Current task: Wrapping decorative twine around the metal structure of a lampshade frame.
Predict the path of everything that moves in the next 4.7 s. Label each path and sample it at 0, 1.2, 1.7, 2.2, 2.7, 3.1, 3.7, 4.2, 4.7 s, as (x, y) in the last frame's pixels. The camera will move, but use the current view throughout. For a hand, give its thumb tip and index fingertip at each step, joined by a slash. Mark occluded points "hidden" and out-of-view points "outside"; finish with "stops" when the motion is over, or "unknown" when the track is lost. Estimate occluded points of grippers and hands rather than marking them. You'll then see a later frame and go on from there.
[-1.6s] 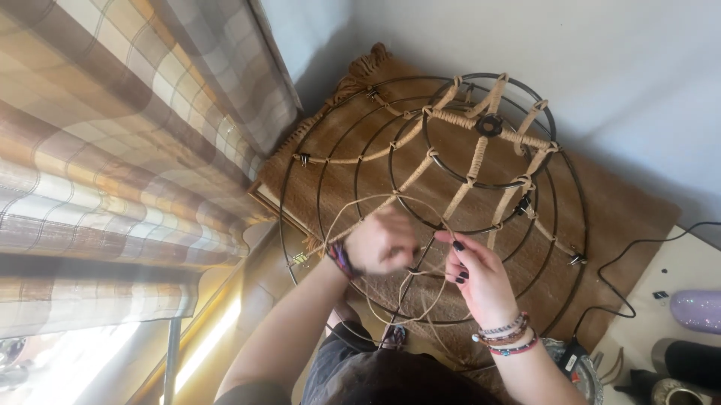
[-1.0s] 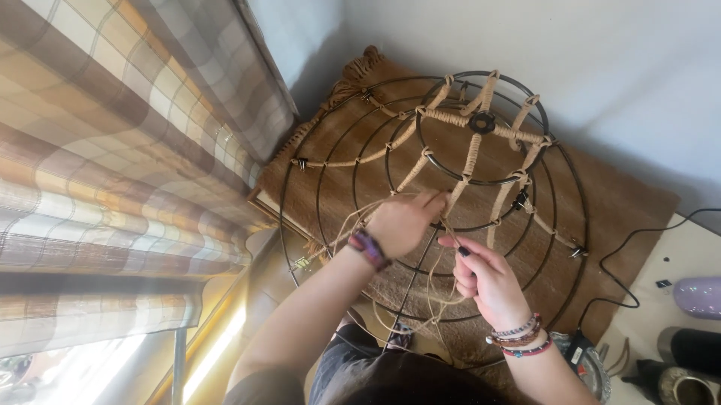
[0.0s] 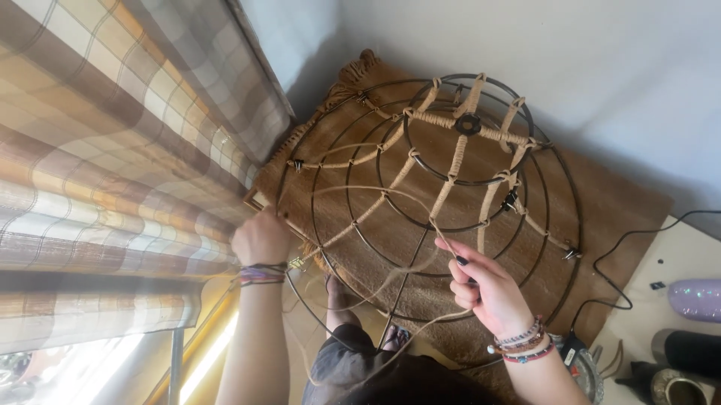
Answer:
tan twine strand: (437, 228) (443, 226) (441, 224) (443, 214) (439, 218) (429, 232) (437, 229) (441, 230) (444, 230)
left hand: (288, 207)/(286, 209) (325, 229)/(295, 192) (414, 206)/(426, 207) (424, 210)/(436, 200) (428, 215)/(425, 208) (443, 321)/(431, 321) (322, 249)/(321, 240) (311, 215)/(310, 213) (403, 206)/(410, 200)
right hand: (458, 263)/(437, 241) (479, 273)/(459, 240) (479, 271)/(458, 240) (472, 227)/(458, 210) (470, 229)/(450, 216) (450, 267)/(433, 249) (461, 252)/(453, 246) (466, 256)/(446, 246) (471, 262)/(454, 239)

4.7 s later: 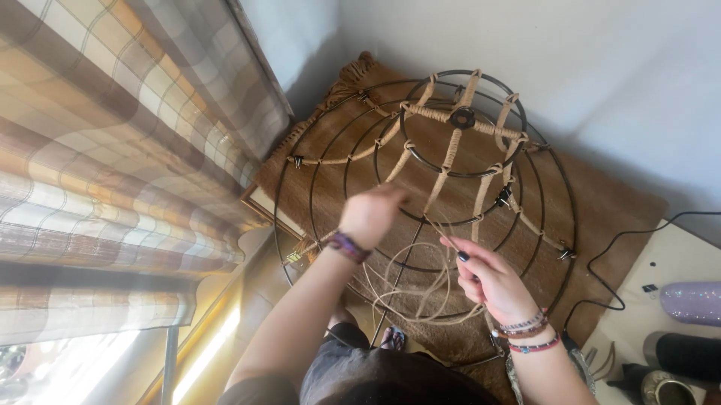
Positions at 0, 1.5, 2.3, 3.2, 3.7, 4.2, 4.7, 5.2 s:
tan twine strand: (437, 230) (433, 226) (438, 226) (435, 226) (414, 228) (434, 228) stops
left hand: (396, 204)/(403, 199) (298, 201)/(298, 199) (404, 224)/(417, 211) (416, 206)/(420, 209) (426, 295)/(428, 302) (299, 249)/(296, 250) (337, 198)/(348, 191) (410, 208)/(422, 203)
right hand: (463, 261)/(447, 238) (466, 272)/(446, 241) (483, 259)/(459, 234) (451, 228)/(437, 218) (440, 263)/(420, 251) (455, 245)/(450, 243) (456, 252)/(442, 251) (456, 258)/(441, 245)

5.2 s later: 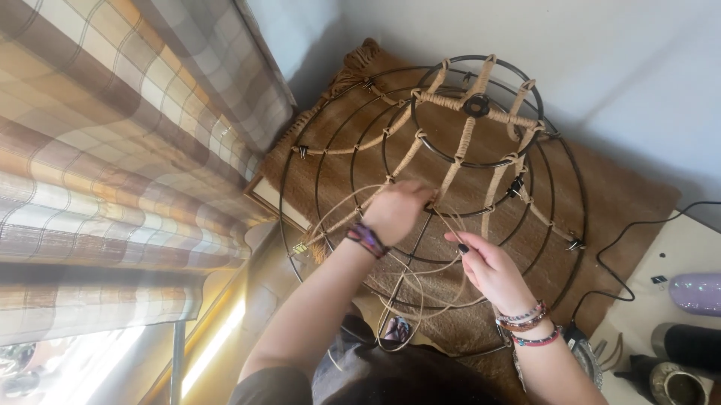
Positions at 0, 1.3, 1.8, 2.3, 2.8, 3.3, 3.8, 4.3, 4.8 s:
tan twine strand: (445, 223) (443, 223) (444, 219) (442, 217) (444, 220) (446, 219) (440, 208) (444, 218) (432, 221)
left hand: (419, 202)/(431, 197) (375, 198)/(393, 188) (408, 199)/(422, 190) (426, 192)/(442, 181) (399, 197)/(415, 191) (420, 203)/(433, 191) (425, 206)/(445, 188) (417, 204)/(416, 206) (395, 311)/(396, 317)
right hand: (467, 253)/(451, 239) (463, 257)/(446, 242) (473, 255)/(455, 224) (479, 257)/(453, 230) (475, 262)/(454, 232) (489, 262)/(462, 236) (467, 218)/(459, 212) (470, 243)/(456, 220) (452, 244)/(435, 229)

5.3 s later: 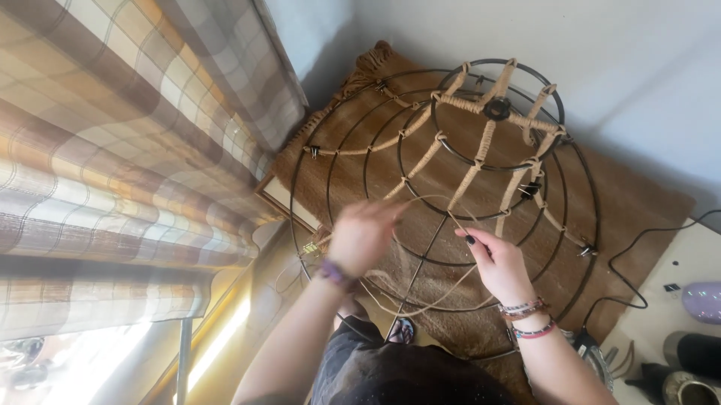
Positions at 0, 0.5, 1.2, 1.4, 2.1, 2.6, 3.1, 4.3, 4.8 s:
tan twine strand: (454, 220) (453, 224) (459, 226) (461, 225) (457, 224) (456, 223) (453, 223) (453, 221) (458, 205)
left hand: (388, 226)/(403, 211) (312, 221)/(315, 205) (422, 204)/(448, 188) (375, 203)/(386, 191) (324, 215)/(325, 213) (412, 199)/(424, 189) (395, 231)/(405, 237) (345, 224)/(348, 233) (440, 204)/(462, 185)
right hand: (471, 245)/(462, 235) (478, 253)/(455, 238) (479, 252)/(455, 236) (484, 257)/(460, 239) (482, 259)/(458, 240) (476, 258)/(454, 237) (475, 258)/(453, 237) (484, 259)/(468, 233) (488, 218)/(478, 216)

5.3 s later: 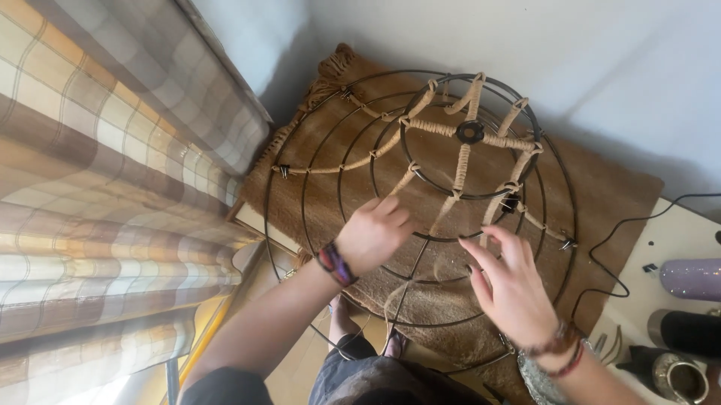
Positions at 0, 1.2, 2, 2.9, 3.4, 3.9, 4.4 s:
tan twine strand: (426, 243) (426, 245) (428, 239) (429, 241) (438, 233) (428, 231) (428, 237)
left hand: (411, 230)/(412, 234) (362, 275)/(363, 256) (388, 267)/(389, 262) (382, 299)/(396, 301) (404, 255)/(415, 218) (340, 286)/(347, 289) (403, 260)/(406, 259)
right hand: (471, 270)/(462, 243) (435, 250)/(426, 260) (436, 245)/(430, 266) (438, 241)/(430, 264) (437, 243)/(429, 264) (437, 243)/(429, 264) (437, 241)/(435, 254)

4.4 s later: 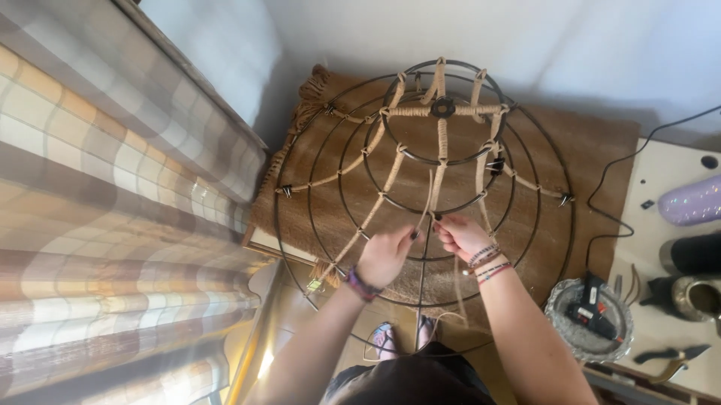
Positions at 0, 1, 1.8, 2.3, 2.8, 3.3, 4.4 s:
tan twine strand: (429, 214) (437, 209) (431, 243) (429, 240) (431, 246) (422, 257) (425, 227)
left hand: (410, 239)/(412, 238) (448, 199)/(447, 202) (410, 264)/(418, 254) (416, 269)/(414, 262) (411, 265)/(414, 265) (413, 260)/(417, 277) (416, 269)/(405, 261)
right hand: (439, 217)/(439, 229) (454, 184)/(443, 192) (435, 324)/(427, 322) (435, 295)/(424, 304) (434, 314)/(426, 314) (420, 320)/(423, 335) (449, 275)/(431, 241)

